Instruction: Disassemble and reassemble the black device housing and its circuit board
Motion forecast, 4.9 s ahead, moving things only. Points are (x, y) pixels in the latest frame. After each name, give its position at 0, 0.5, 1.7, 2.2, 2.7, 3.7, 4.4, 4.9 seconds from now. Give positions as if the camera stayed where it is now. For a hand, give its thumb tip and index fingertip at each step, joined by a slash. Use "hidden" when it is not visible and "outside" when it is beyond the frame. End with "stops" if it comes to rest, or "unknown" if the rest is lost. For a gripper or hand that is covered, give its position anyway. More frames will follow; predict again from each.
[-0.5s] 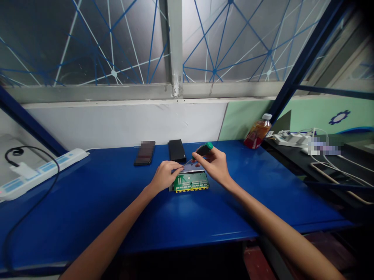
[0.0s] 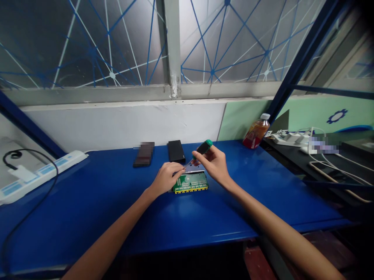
left hand: (185, 170)/(187, 172) (191, 180)/(191, 169) (194, 195)/(194, 176) stops
right hand: (194, 153)/(198, 154) (200, 151)/(204, 154) (198, 154)/(207, 159) (197, 155)/(202, 138) (202, 154)/(200, 140) (201, 153)/(199, 139) (202, 153)/(200, 138) (204, 151)/(202, 137)

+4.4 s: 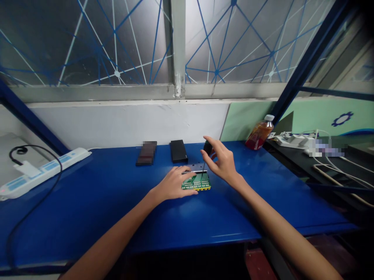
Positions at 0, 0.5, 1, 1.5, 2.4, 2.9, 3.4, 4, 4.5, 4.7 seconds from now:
left hand: (197, 194)/(197, 175) (197, 193)/(197, 175) (197, 193)/(197, 175) (197, 193)/(196, 175) (197, 194)/(197, 176) (197, 193)/(197, 175) (197, 193)/(197, 175) (197, 194)/(197, 176) (198, 191)/(197, 174) (184, 164)/(189, 162)
right hand: (206, 152)/(204, 138) (207, 150)/(206, 137) (207, 151)/(205, 138) (203, 154)/(203, 138) (198, 158)/(201, 140) (202, 155)/(203, 139) (199, 157)/(201, 140) (203, 155)/(203, 137) stops

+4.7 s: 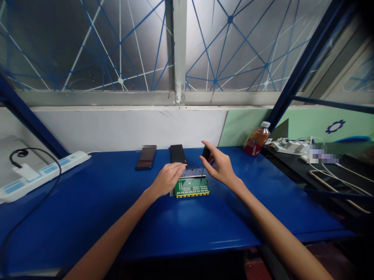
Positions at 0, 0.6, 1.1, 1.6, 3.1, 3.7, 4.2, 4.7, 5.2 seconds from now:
left hand: (183, 169)/(188, 166) (182, 172)/(187, 176) (184, 173)/(188, 176) (185, 174)/(189, 176) (185, 176)/(190, 175) (190, 181)/(190, 175) stops

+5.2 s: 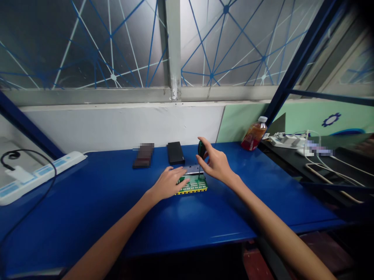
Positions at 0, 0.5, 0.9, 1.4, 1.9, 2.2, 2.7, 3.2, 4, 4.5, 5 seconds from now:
left hand: (189, 180)/(188, 173) (189, 179)/(189, 173) (188, 179)/(189, 173) (189, 180)/(189, 173) (188, 180)/(189, 173) (188, 179)/(189, 174) (189, 180)/(189, 174) (189, 180)/(189, 174) (188, 178)/(185, 165) stops
right hand: (199, 157)/(199, 138) (200, 158)/(198, 141) (199, 160)/(197, 141) (200, 158)/(198, 139) (199, 158)/(198, 140) (200, 159)/(198, 140) (201, 160)/(198, 140) (201, 161)/(199, 141) (199, 153)/(205, 143) stops

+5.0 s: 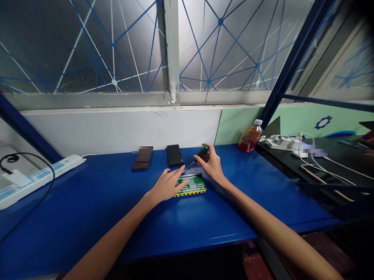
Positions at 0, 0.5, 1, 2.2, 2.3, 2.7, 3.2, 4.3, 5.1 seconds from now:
green and black screwdriver: (200, 156) (201, 153) (184, 151) (182, 157) stops
left hand: (188, 181)/(187, 166) (185, 175)/(185, 163) (176, 169)/(181, 168) (178, 174)/(181, 175) stops
right hand: (196, 156)/(201, 146) (197, 154)/(204, 143) (181, 157)/(181, 140) (180, 162)/(179, 146) (180, 162)/(179, 146) (180, 163)/(178, 148) (179, 167)/(176, 143) (178, 165)/(176, 144) (177, 167)/(178, 145)

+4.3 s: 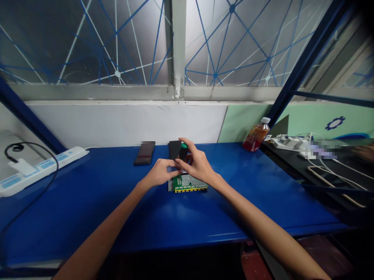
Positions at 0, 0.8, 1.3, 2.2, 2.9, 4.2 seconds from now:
right hand: (180, 161)/(179, 140) (179, 163)/(181, 141) (177, 167)/(177, 151) (175, 166)/(179, 163) (178, 166)/(177, 158) (178, 165)/(177, 158)

